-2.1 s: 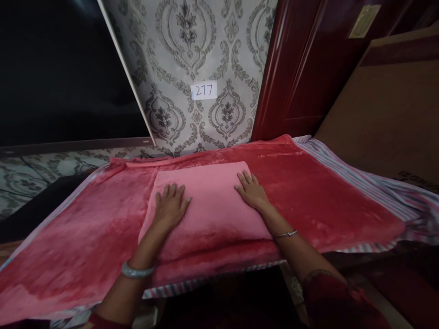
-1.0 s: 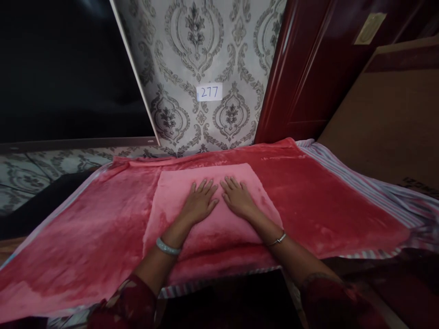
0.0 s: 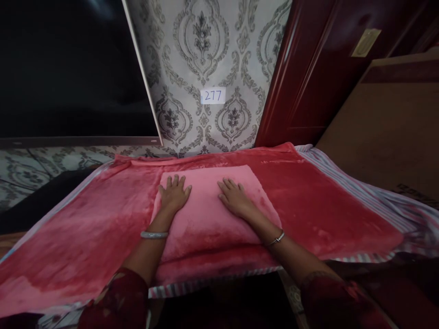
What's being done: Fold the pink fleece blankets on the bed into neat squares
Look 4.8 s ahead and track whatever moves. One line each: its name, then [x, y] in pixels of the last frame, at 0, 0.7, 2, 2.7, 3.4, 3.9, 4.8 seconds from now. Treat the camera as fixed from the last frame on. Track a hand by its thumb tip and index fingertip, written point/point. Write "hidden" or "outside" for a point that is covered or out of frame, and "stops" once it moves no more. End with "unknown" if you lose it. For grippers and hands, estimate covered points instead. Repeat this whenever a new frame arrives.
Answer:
right hand: [219, 195]/[217, 183] [236, 182]/[239, 173] [236, 181]/[241, 173] [213, 187]/[213, 176] [238, 173]/[241, 168] [238, 173]/[242, 168] [238, 171]/[241, 162]

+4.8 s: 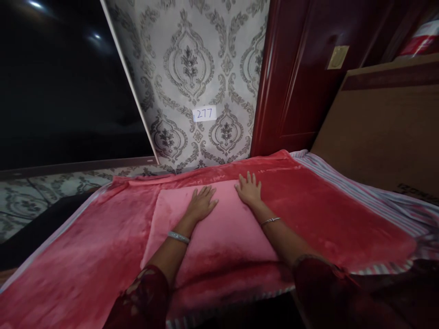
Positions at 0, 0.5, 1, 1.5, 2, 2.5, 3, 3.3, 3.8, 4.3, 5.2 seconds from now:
left hand: [216, 200]/[215, 189] [214, 200]/[213, 189] [192, 194]/[188, 190] [192, 195]/[188, 192] [192, 195]/[188, 192] [189, 194]/[186, 193] [183, 193]/[180, 194] [182, 193]/[177, 192] [166, 208]/[163, 200] [177, 222]/[173, 209] [176, 222]/[172, 210]
right hand: [235, 183]/[238, 174] [219, 193]/[217, 186] [219, 192]/[217, 185] [209, 194]/[207, 185] [217, 192]/[217, 185] [231, 186]/[234, 181] [231, 186]/[234, 181] [231, 186]/[233, 181] [231, 186]/[234, 181] [231, 186]/[234, 180] [225, 214]/[223, 202]

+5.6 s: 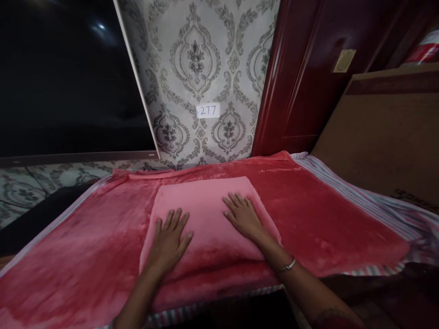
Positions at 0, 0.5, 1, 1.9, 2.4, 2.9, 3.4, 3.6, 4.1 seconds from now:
left hand: [189, 232]/[188, 215] [189, 232]/[187, 215] [189, 232]/[188, 215] [220, 242]/[221, 220] [174, 232]/[173, 218] stops
right hand: [225, 213]/[223, 199] [211, 223]/[207, 208] [222, 223]/[220, 208] [238, 217]/[236, 202] [238, 217]/[237, 203] [239, 218]/[237, 203] [205, 245]/[200, 224] [199, 252]/[194, 228] [253, 223]/[250, 209]

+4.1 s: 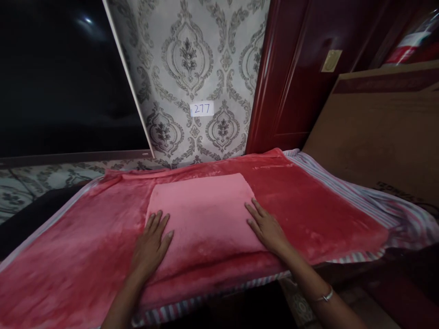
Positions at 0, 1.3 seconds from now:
left hand: [169, 231]/[168, 217] [145, 273]/[154, 243]
right hand: [248, 218]/[245, 205] [265, 243]/[256, 217]

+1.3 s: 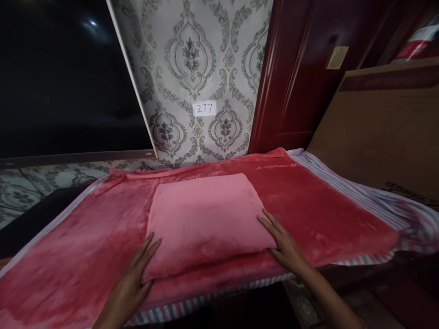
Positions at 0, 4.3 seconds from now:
left hand: [148, 271]/[157, 242] [169, 189]/[165, 189]
right hand: [268, 243]/[259, 217] [246, 178]/[247, 180]

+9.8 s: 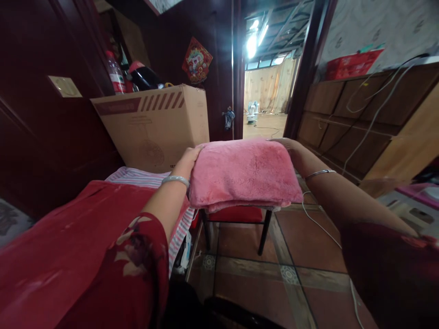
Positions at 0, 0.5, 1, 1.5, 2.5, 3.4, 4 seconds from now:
folded pink fleece blanket: [244, 174] [237, 178] [224, 188] [224, 188] hidden hidden hidden
left hand: [208, 144]/[204, 149] [181, 175]/[182, 174] outside/[44, 309] outside unknown

